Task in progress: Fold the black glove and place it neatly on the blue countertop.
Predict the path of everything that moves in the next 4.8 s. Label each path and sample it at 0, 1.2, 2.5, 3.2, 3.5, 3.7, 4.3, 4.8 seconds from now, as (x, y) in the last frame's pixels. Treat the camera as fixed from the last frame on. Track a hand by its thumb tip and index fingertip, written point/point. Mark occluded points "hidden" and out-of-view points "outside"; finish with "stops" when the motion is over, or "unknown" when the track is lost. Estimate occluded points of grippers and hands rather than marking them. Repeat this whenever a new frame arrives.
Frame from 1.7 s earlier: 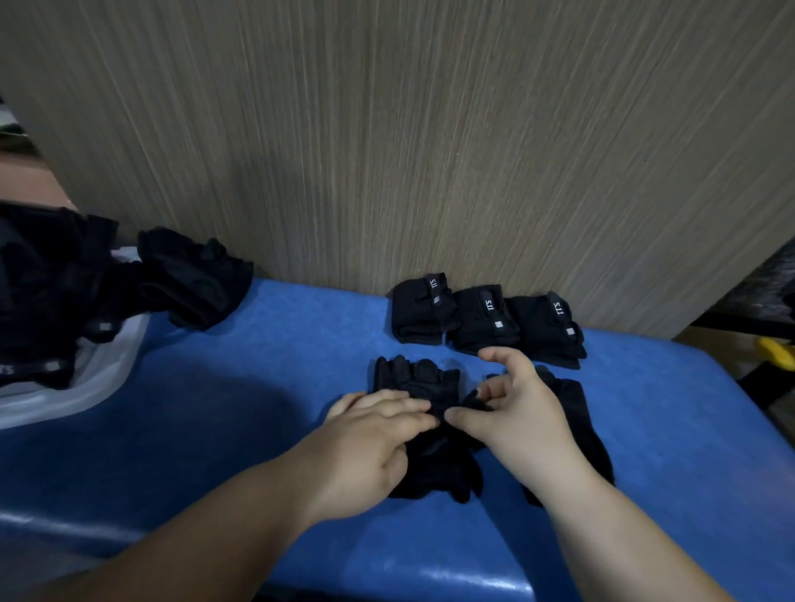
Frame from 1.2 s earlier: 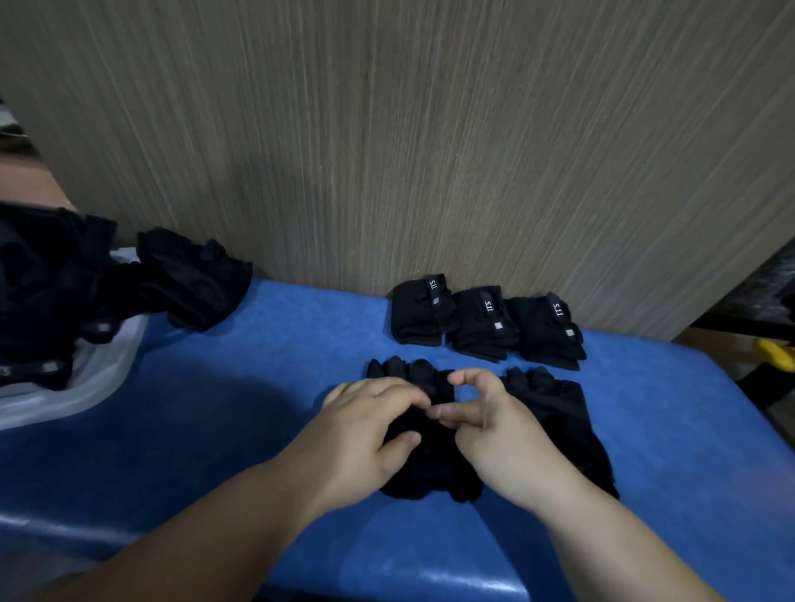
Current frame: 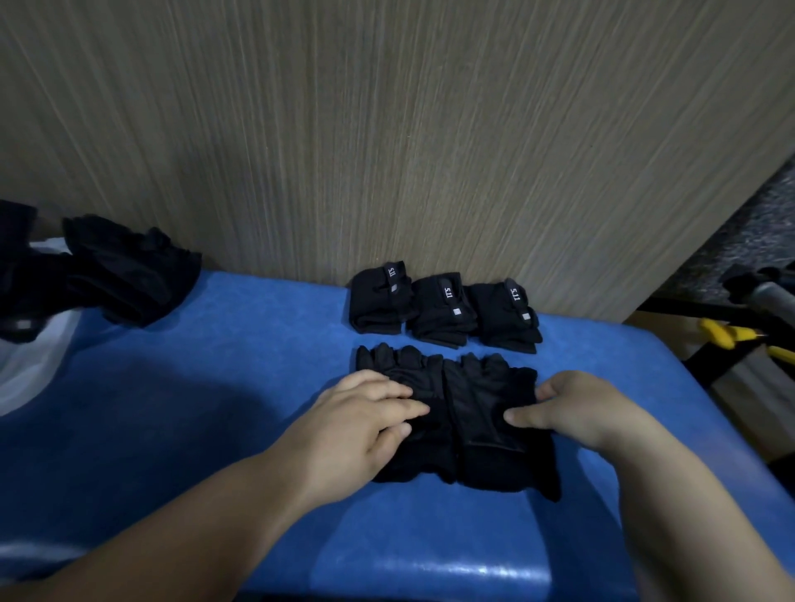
black fingerless glove: (412, 420) (379, 440) (400, 460) (400, 460) (400, 460) (396, 458) (399, 440) (405, 380)
black fingerless glove: (499, 423) (421, 398) (406, 375) (387, 392) (384, 394) (389, 392) (398, 378) (410, 362)
left hand: (413, 420)/(433, 396) (401, 362)/(375, 408) (374, 380)/(369, 385) (356, 387)/(347, 377) (356, 399)/(356, 361) (357, 402)/(380, 379) (355, 448)/(385, 393) (371, 372)/(375, 377)
right hand: (503, 422)/(536, 418) (435, 387)/(434, 356) (432, 375)/(444, 353) (419, 394)/(423, 387) (415, 394)/(424, 386) (445, 396)/(429, 387) (436, 445)/(410, 409) (434, 374)/(433, 388)

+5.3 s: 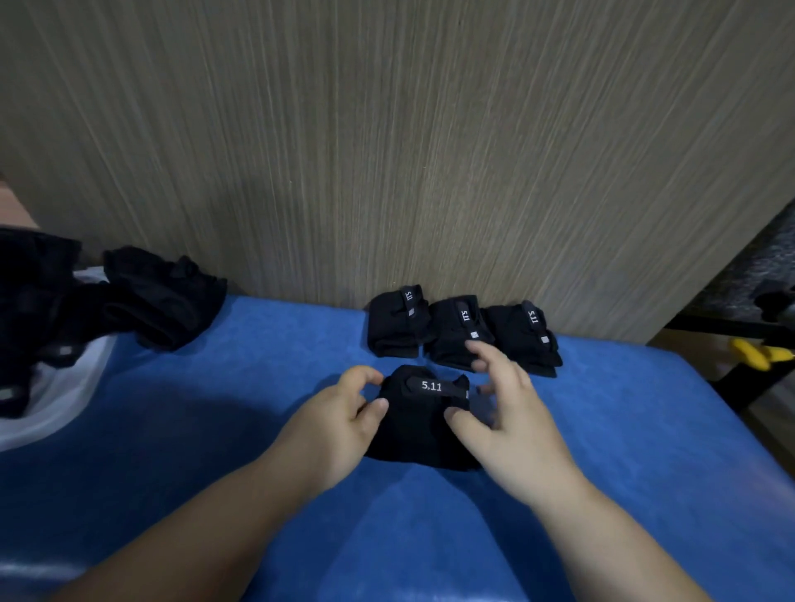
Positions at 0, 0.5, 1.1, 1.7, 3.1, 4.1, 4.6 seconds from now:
black fingerless glove: (420, 422) (411, 439) (417, 467) (436, 436) (589, 348) (558, 344) (564, 343)
black fingerless glove: (420, 416) (411, 436) (417, 464) (438, 432) (587, 348) (557, 345) (563, 344)
left hand: (382, 395)/(386, 382) (413, 420)/(413, 388) (409, 426)/(369, 399) (429, 402)/(391, 377) (563, 330)/(557, 309) (550, 354)/(537, 307) (560, 354)/(537, 309)
right hand: (446, 408)/(461, 341) (435, 429)/(423, 372) (412, 444)/(428, 418) (439, 401)/(451, 406) (606, 327)/(626, 333) (575, 331)/(586, 316) (588, 323)/(595, 308)

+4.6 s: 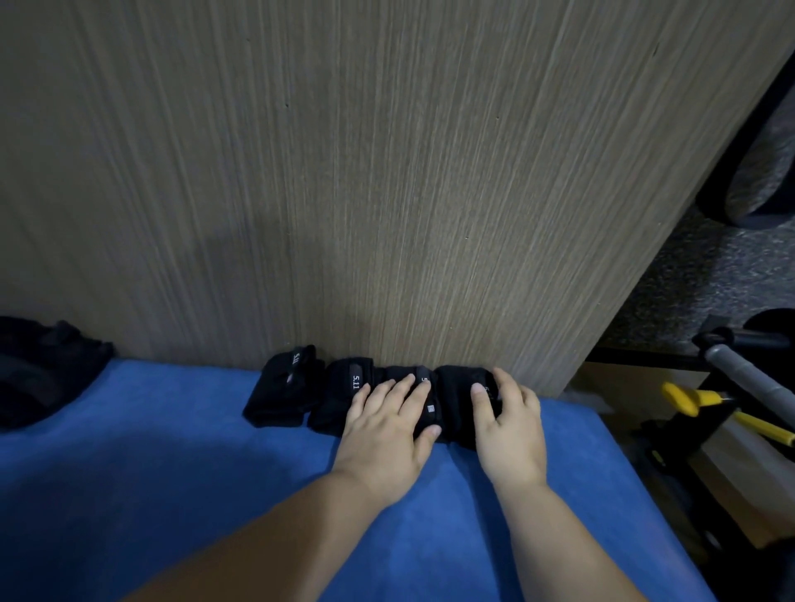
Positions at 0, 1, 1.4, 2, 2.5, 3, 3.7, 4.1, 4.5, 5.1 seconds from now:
black fingerless glove: (47, 371) (47, 371) (47, 371) (48, 361) (111, 417) (196, 532) (214, 543) (225, 544) (210, 545) (227, 535)
left hand: (436, 423)/(427, 370) (106, 416)/(91, 413) (10, 425)/outside outside (17, 390)/(14, 408) (157, 489)/(154, 489) (172, 521)/(179, 450) (186, 529)/(198, 469) (185, 551)/(224, 493) (175, 510)/(182, 469)
right hand: (477, 385)/(491, 366) (177, 444)/(170, 452) (37, 406)/(63, 397) (35, 382)/(44, 387) (101, 412)/(100, 423) (195, 531)/(203, 533) (225, 542)/(236, 513) (238, 540)/(220, 517) (177, 571)/(226, 487) (234, 550)/(278, 455)

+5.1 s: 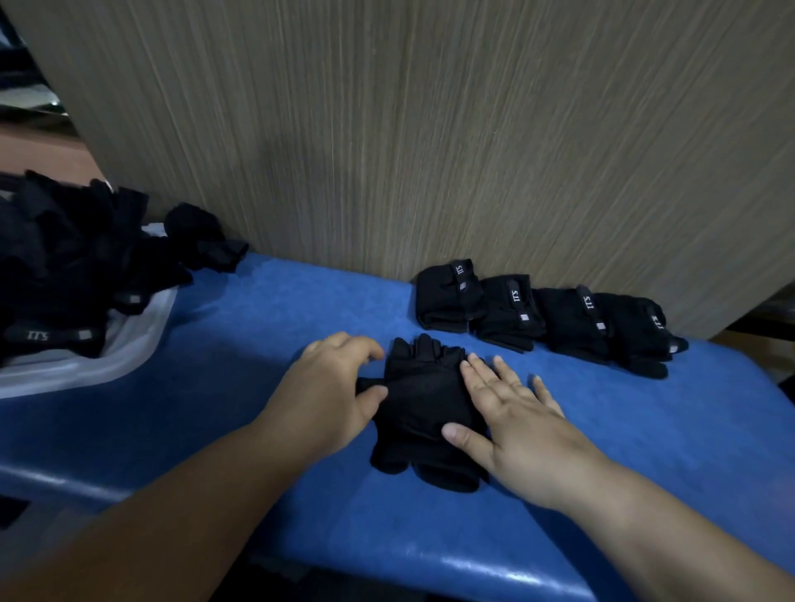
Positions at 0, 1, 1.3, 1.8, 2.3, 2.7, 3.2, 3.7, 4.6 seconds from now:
black fingerless glove: (429, 412) (430, 412) (432, 417) (443, 418) (448, 416) (465, 421) (490, 419) (490, 456) (490, 456)
black fingerless glove: hidden hidden hidden hidden hidden hidden hidden (14, 235) outside
left hand: (385, 385)/(384, 353) (399, 408)/(410, 397) (412, 411)/(420, 390) (428, 425)/(437, 370) (430, 433)/(436, 361) (453, 428)/(451, 365) (475, 423)/(464, 355) (250, 323)/(234, 318) (15, 271)/outside
right hand: (446, 423)/(463, 353) (438, 422)/(426, 397) (440, 430)/(420, 407) (435, 431)/(429, 404) (449, 423)/(438, 400) (464, 428)/(448, 383) (488, 424)/(483, 393) (297, 347)/(288, 338) (18, 216)/(59, 208)

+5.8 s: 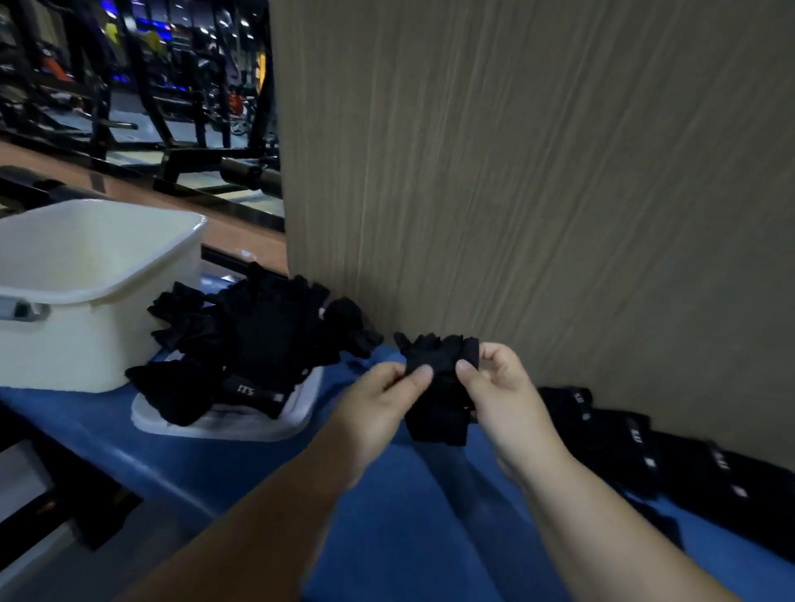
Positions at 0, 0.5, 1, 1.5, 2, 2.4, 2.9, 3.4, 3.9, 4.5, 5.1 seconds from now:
black fingerless glove: (440, 387) (555, 483) (566, 497) (573, 518) (563, 517) (571, 520) (588, 519) (584, 514) (580, 521) (552, 499) (557, 505)
left hand: (432, 360)/(437, 378) (534, 463)/(538, 470) (549, 481)/(560, 482) (561, 497)/(575, 483) (538, 517)/(542, 498) (553, 515)/(553, 503) (570, 493)/(542, 497) (558, 504)/(541, 488) (567, 467)/(553, 509) (546, 499)/(544, 461) (534, 472)/(539, 452)
right hand: (455, 360)/(454, 359) (585, 532)/(562, 470) (578, 534)/(585, 492) (580, 515)/(594, 492) (564, 524)/(591, 497) (564, 531)/(593, 521) (593, 510)/(627, 526) (576, 517)/(603, 500) (602, 524)/(603, 514) (595, 480)/(606, 504) (577, 505)/(601, 478)

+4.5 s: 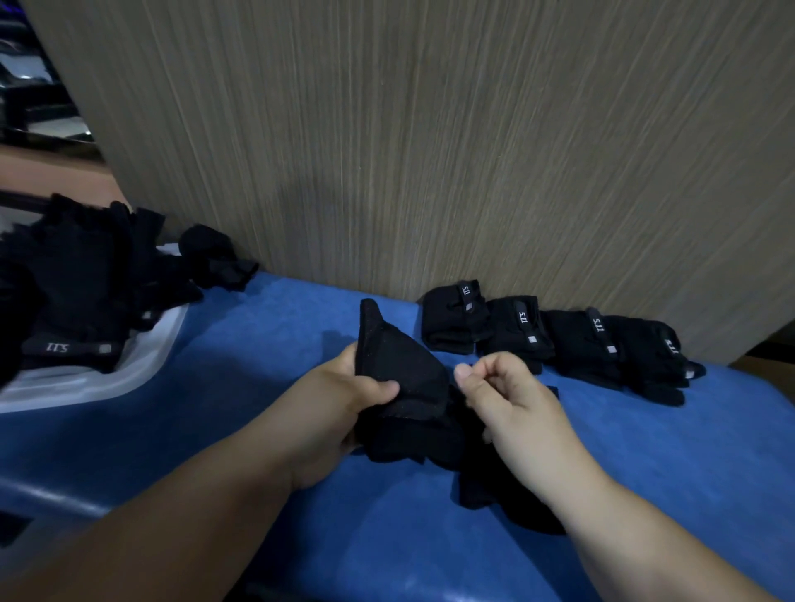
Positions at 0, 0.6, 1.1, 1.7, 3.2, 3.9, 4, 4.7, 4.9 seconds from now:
black fingerless glove: (503, 484) (503, 484) (503, 484) (503, 484) (512, 443) (438, 414) (436, 418) (423, 404) (422, 406)
black fingerless glove: (407, 391) (413, 395) (410, 411) (414, 428) (425, 426) (391, 441) (384, 446) (394, 463) (394, 463)
left hand: (404, 393)/(409, 357) (395, 369)/(406, 348) (392, 380)/(392, 343) (422, 476)/(426, 375) (430, 428)/(446, 406) (422, 388)/(406, 425) (407, 364)/(386, 411) (393, 376)/(375, 391) (395, 387)/(378, 351)
right hand: (451, 364)/(467, 384) (435, 392)/(457, 360) (440, 402)/(462, 364) (435, 420)/(432, 386) (516, 433)/(530, 398) (472, 385)/(473, 350) (468, 401)/(469, 355) (452, 404)/(464, 368) (454, 411)/(456, 376)

